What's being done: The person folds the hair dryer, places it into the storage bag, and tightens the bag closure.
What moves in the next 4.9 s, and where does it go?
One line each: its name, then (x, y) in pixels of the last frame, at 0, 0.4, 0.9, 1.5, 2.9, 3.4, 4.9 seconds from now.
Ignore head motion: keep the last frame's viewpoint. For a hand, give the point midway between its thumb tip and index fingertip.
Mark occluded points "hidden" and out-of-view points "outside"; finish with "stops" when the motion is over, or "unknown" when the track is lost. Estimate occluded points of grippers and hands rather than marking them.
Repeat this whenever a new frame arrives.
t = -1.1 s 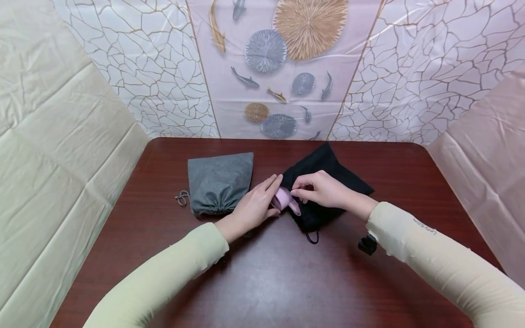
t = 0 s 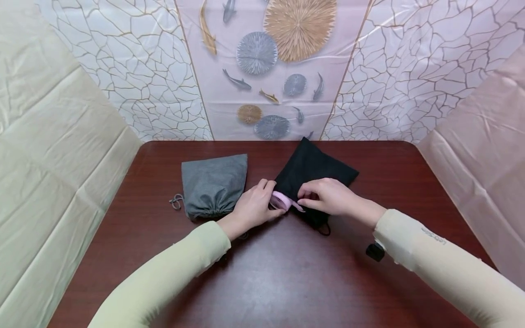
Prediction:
pink folding hair dryer: (283, 201) (283, 202) (286, 202) (290, 201) (292, 202) (300, 195) (297, 205)
left hand: (284, 199) (283, 199) (286, 196) (287, 195) (284, 197) (286, 192) (305, 197)
right hand: (304, 201) (318, 216) (314, 207) (317, 206) (338, 216) (336, 207) (329, 209)

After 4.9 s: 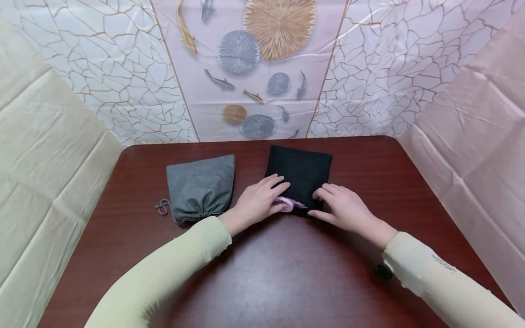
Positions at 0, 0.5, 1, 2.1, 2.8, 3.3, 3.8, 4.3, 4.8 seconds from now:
pink folding hair dryer: (286, 203) (285, 202) (288, 201) (281, 199) (286, 194) (295, 184) hidden hidden hidden
left hand: (293, 195) (290, 193) (287, 189) (262, 198) (257, 188) (248, 175) (220, 190) (216, 209) (240, 200)
right hand: (317, 205) (311, 202) (312, 199) (325, 215) (342, 196) (367, 188) (379, 191) (367, 179) (357, 182)

